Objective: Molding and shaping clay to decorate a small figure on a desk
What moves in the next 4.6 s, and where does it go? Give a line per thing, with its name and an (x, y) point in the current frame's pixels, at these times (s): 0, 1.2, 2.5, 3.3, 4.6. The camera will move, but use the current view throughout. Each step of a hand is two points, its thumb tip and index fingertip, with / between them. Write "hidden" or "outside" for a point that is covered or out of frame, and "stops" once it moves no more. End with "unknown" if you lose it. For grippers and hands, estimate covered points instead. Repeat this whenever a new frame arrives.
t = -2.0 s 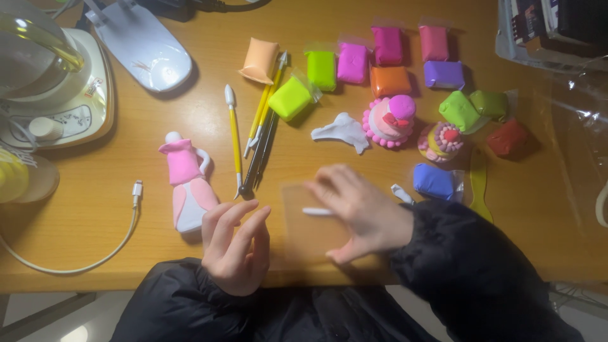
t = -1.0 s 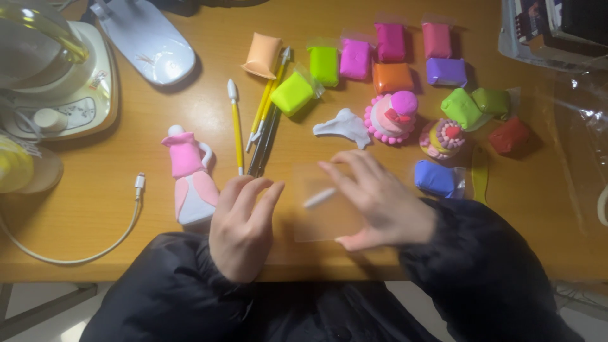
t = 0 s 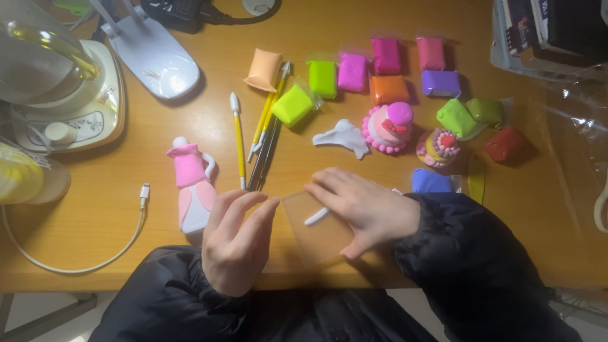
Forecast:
clear acrylic plate: (325, 223) (340, 230) (337, 226) stops
thin white clay strip: (316, 217) (315, 207) (343, 212) (369, 211) (336, 198)
pink and white clay figure: (193, 186) (193, 186) (217, 181) (338, 179) (338, 175)
left hand: (265, 206)/(275, 199) (302, 217)/(302, 214) (238, 184)/(205, 170) (348, 195)/(337, 155) (337, 205)/(329, 202)
right hand: (334, 262)/(307, 186) (351, 268)/(330, 194) (333, 217)/(327, 208) (359, 215)/(361, 203) (330, 206)/(349, 208)

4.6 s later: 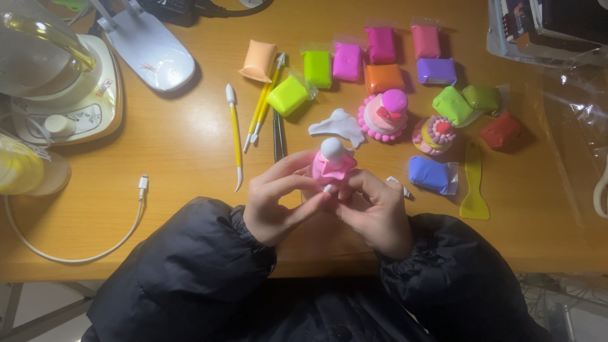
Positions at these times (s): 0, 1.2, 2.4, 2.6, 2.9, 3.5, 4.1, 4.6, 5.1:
thin white clay strip: (330, 190) (298, 185) (313, 148) (313, 147) (313, 145) (314, 143) (315, 144) (312, 148) (309, 153)
pink and white clay figure: (332, 166) (340, 154) (334, 160) (334, 159) (332, 161) (332, 160) (332, 161) stops
left hand: (331, 196)/(322, 193) (300, 187)/(299, 185) (316, 150)/(315, 142) (316, 150)/(315, 141) (311, 149)/(310, 141) (309, 147)/(311, 142) (309, 147)/(312, 147) (295, 150)/(304, 137) (300, 169)/(301, 159)
right hand: (324, 198)/(343, 200) (313, 165)/(338, 149) (317, 194)/(327, 176) (323, 197)/(322, 173) (323, 194)/(323, 168) (321, 193)/(321, 169) (320, 203)/(321, 181) (323, 191)/(324, 175) (319, 195)/(320, 169)

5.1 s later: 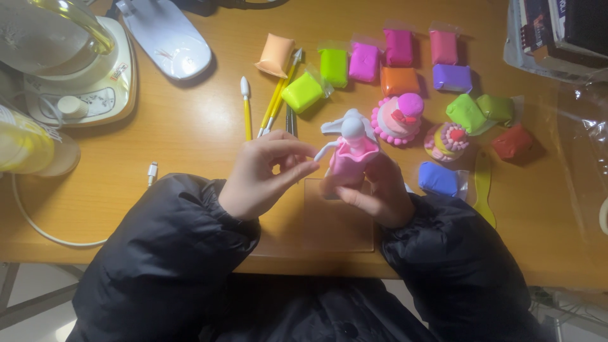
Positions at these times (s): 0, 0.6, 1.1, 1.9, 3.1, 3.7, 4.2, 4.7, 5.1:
thin white clay strip: (325, 148) (324, 149) (327, 151) (328, 150) (327, 148) (329, 144) (335, 139) stops
left hand: (314, 164)/(316, 153) (324, 166)/(325, 153) (330, 165)/(334, 147) (325, 153)/(326, 149) (337, 168)/(334, 153) (343, 172)/(334, 144) (355, 166)/(349, 129) (353, 163)/(354, 130) (351, 161)/(354, 133)
right hand: (330, 191)/(333, 165) (336, 194)/(341, 159) (334, 195)/(341, 161) (330, 201)/(339, 167) (319, 195)/(346, 177) (338, 172)/(359, 144) (332, 162)/(351, 136) (335, 158)/(352, 156) (324, 155)/(344, 155)

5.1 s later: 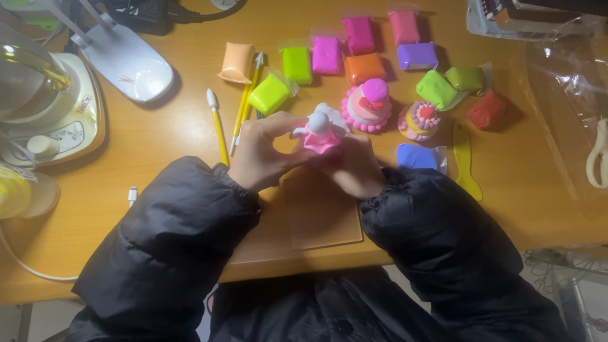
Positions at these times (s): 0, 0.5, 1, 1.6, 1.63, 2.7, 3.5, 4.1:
thin white clay strip: (297, 131) (297, 137) (295, 137) (295, 145) (295, 142) (295, 133) (295, 139) (291, 76)
pink and white clay figure: (321, 141) (320, 146) (320, 146) (319, 155) (319, 151) (319, 140) (318, 150) (318, 82)
left hand: (318, 153)/(314, 125) (319, 160)/(314, 124) (317, 161)/(312, 131) (318, 165)/(314, 127) (316, 162)/(314, 129) (308, 153)/(314, 135) (305, 153)/(307, 133) (321, 111)/(308, 98)
right hand: (288, 152)/(312, 148) (289, 161)/(318, 138) (289, 157)/(315, 149) (298, 166)/(308, 124) (298, 164)/(308, 126) (319, 151)/(333, 162) (310, 163)/(316, 128) (365, 116)/(386, 71)

